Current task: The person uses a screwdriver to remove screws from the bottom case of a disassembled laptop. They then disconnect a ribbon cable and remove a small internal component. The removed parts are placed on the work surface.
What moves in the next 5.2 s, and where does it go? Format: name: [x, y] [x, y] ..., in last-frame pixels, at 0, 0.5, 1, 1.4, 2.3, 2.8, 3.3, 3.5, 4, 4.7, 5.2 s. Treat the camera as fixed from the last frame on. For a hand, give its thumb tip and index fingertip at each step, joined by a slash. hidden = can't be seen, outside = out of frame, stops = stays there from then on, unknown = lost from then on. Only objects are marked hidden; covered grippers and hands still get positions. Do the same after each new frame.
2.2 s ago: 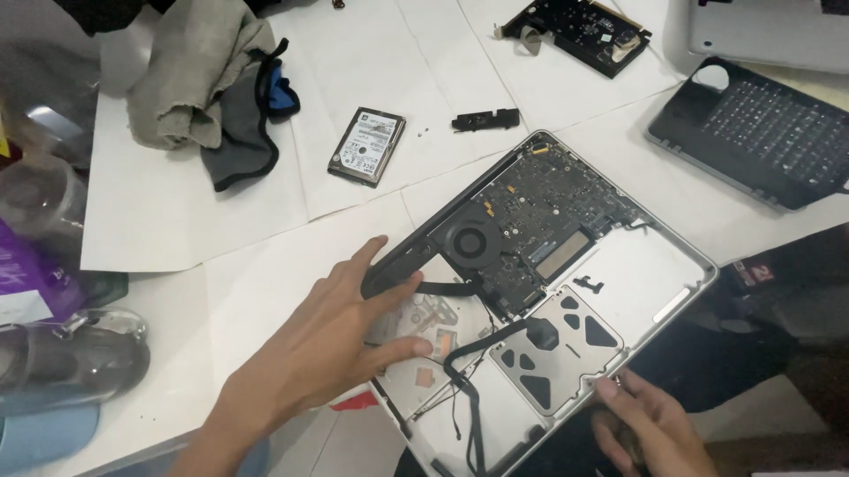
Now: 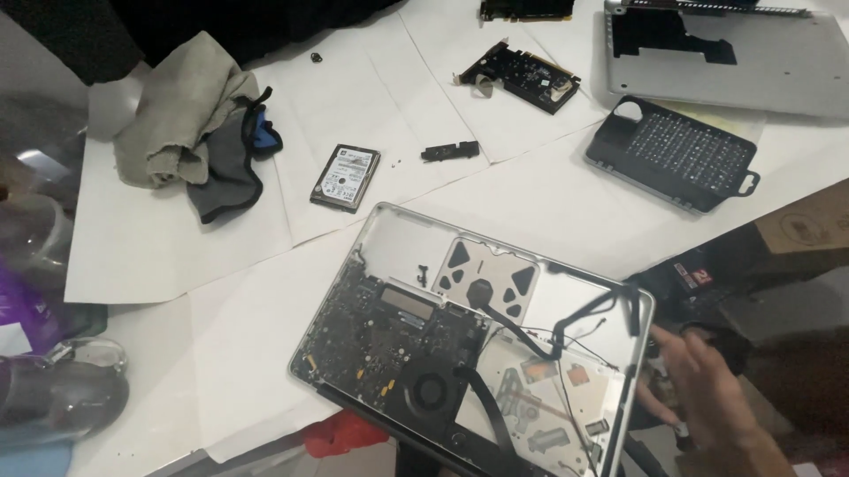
opened silver laptop: [471, 351] [433, 325] [435, 283] [429, 289] [427, 288] [417, 286] stops
precision screwdriver: [674, 413] [651, 382] [641, 320] [629, 346] [673, 352] [663, 363] [577, 303] [536, 307] [514, 287] [517, 284] [519, 281]
silver screwdriver bit: hidden [647, 335] [659, 295] [646, 356] [618, 377] [604, 387] hidden hidden hidden [548, 186] [548, 186]
right hand: [688, 337]/[605, 331] [599, 418]/[610, 344] [596, 330]/[610, 303] [597, 360]/[601, 316] [655, 377]/[651, 331] [684, 407]/[660, 344] [574, 335]/[585, 300] [591, 282]/[576, 250] [577, 247]/[565, 239] [646, 141]/[647, 127] [660, 127]/[660, 131]

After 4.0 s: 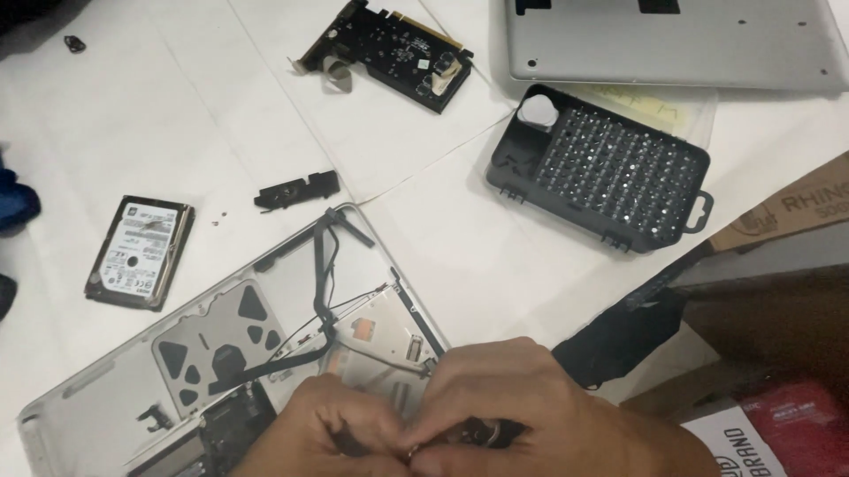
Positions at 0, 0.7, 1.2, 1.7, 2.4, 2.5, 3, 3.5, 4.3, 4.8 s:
precision screwdriver: [365, 457] [362, 465] [360, 472] [359, 429] [349, 449] [344, 458] [552, 475] [658, 409] [670, 388] [664, 388]
silver screwdriver bit: hidden hidden hidden [470, 356] [415, 410] [391, 426] [451, 435] [543, 414] [572, 395] [567, 395]
left hand: [418, 473]/[407, 472] [414, 465]/[418, 450] [413, 429]/[420, 451] [372, 424]/[412, 385] [366, 440]/[401, 405] [353, 451]/[402, 415] outside outside/[456, 417] [450, 475]/[449, 420] [449, 474]/[450, 423]
right hand: [421, 465]/[405, 440] [547, 178]/[546, 159] [569, 141]/[570, 144] [487, 338]/[492, 338] [418, 399]/[425, 393] [437, 422]/[431, 363] outside/[653, 473] [678, 357]/[671, 360] [688, 382]/[674, 386] [698, 380]/[685, 389]

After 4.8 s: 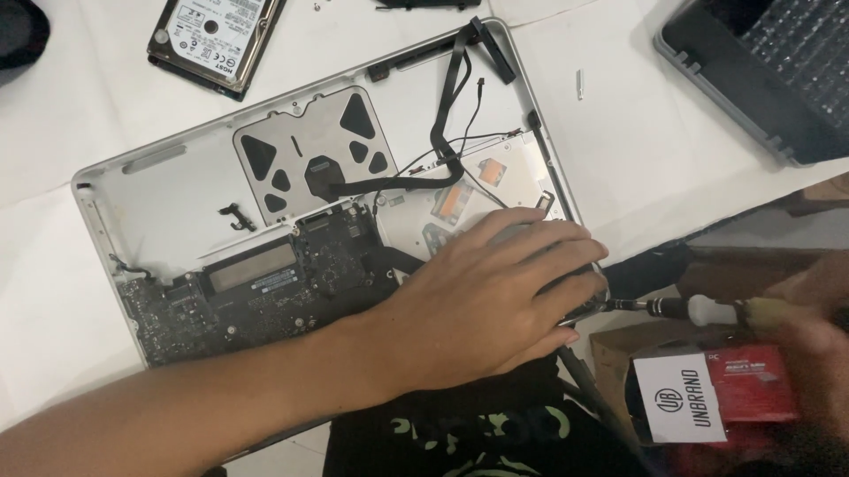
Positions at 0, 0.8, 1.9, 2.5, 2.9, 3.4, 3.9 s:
precision screwdriver: [730, 313] [688, 333] [698, 312] [708, 322] [732, 236] [693, 68] hidden
silver screwdriver bit: [618, 305] [605, 306] hidden hidden hidden hidden outside
left hand: [578, 334]/[593, 285] [575, 315]/[590, 289] [642, 354]/[674, 312] [634, 333]/[665, 294] [670, 318]/[685, 270] [700, 252]/[705, 160] unknown
right hand: [777, 309]/[749, 317] [717, 412]/[685, 331] [661, 403]/[646, 297] [692, 382]/[654, 320] [785, 307]/[796, 124] [637, 250]/[647, 215] outside

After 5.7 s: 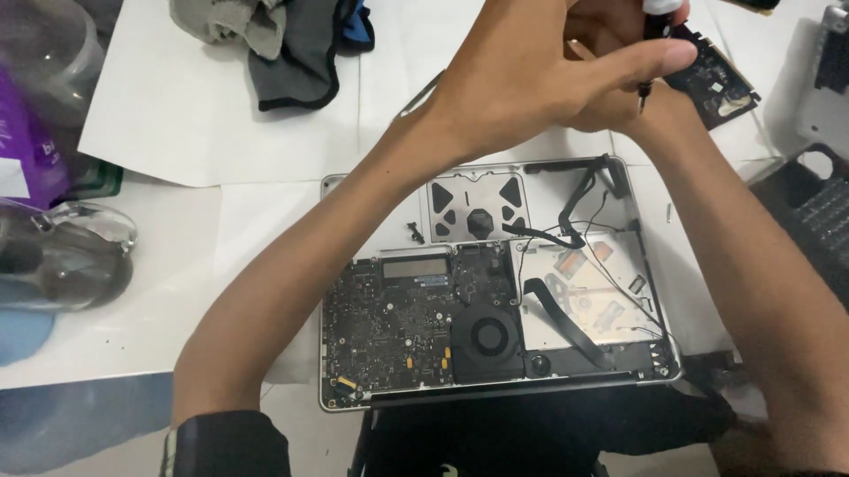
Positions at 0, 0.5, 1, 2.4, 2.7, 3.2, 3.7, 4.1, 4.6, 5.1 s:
precision screwdriver: [658, 16] [657, 27] [646, 45] [809, 321] [789, 341] [773, 336] [738, 378] [745, 356] [749, 346] [771, 348]
silver screwdriver bit: [641, 106] [637, 121] [621, 130] hidden hidden hidden hidden hidden hidden hidden
left hand: [680, 64]/[657, 19] [674, 75]/[650, 26] [664, 91]/[638, 81] [705, 357]/[728, 318] [641, 340]/[662, 329] [636, 339]/[662, 329] [636, 339]/[663, 332] [651, 343]/[690, 333] [687, 375]/[712, 361] [686, 381]/[718, 353]

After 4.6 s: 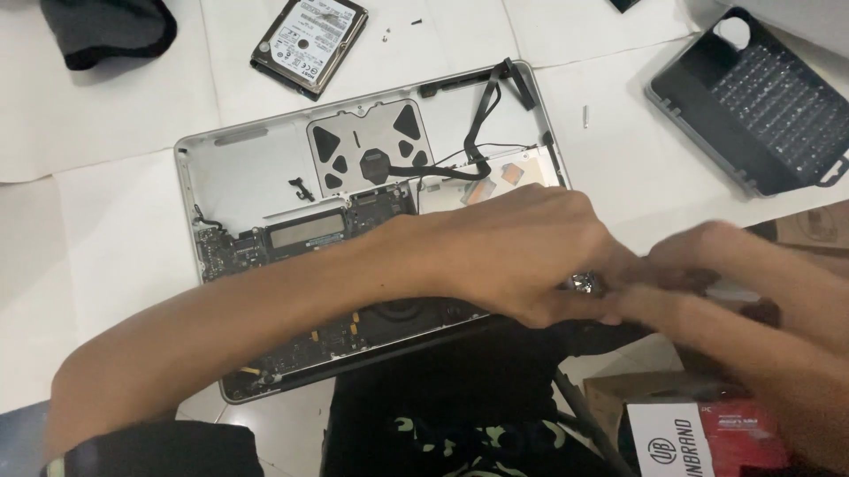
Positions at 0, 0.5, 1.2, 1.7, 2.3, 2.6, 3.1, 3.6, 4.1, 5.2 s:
precision screwdriver: [670, 285] [691, 286] [687, 287] [668, 207] [643, 230] [642, 229] [640, 229] [650, 253] [667, 289] [670, 279]
left hand: [609, 325]/[635, 304] [608, 333]/[639, 297] [608, 324]/[624, 300] [627, 291]/[655, 260] [611, 300]/[634, 274] [607, 304]/[630, 280] [608, 304]/[629, 282] [606, 310]/[627, 287] [607, 318]/[617, 288] [607, 306]/[660, 262]
right hand: [634, 395]/[609, 278] [607, 392]/[630, 287] [642, 381]/[612, 287] [625, 314]/[626, 280] [638, 297]/[632, 273] [626, 312]/[624, 282] [624, 313]/[622, 279] [650, 322]/[708, 246] [648, 332]/[665, 225] [661, 318]/[664, 214]

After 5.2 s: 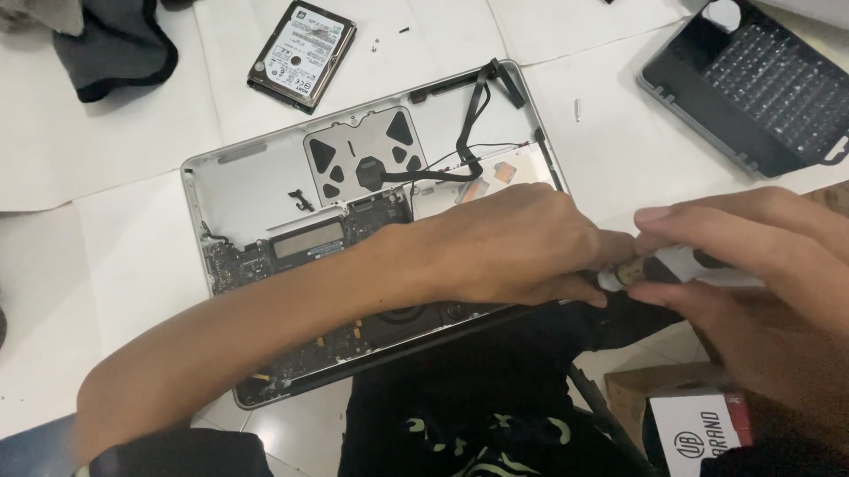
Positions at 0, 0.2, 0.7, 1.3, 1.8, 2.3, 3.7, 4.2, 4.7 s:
precision screwdriver: [657, 268] [658, 266] [670, 254] [682, 174] outside outside [152, 34] [229, 28] [229, 28]
silver screwdriver bit: hidden hidden hidden hidden [244, 25] [202, 103] [203, 124] [221, 123] [221, 123]
small black screw: hidden hidden hidden hidden [446, 41] [383, 16] [396, 26] stops
left hand: [598, 298]/[648, 251] [600, 296]/[656, 249] [607, 294]/[631, 271] [620, 244]/[645, 212] outside [211, 49]/[178, 34] [211, 82]/[182, 109] [236, 76]/[192, 52] [423, 269]/[415, 222]
right hand: [650, 307]/[642, 202] [653, 305]/[645, 204] [671, 301]/[701, 176] [607, 251]/[624, 233] [447, 50]/[440, 38] [371, 28]/[349, 14] [562, 294]/[553, 246] [579, 278]/[586, 261] [515, 296]/[530, 255]

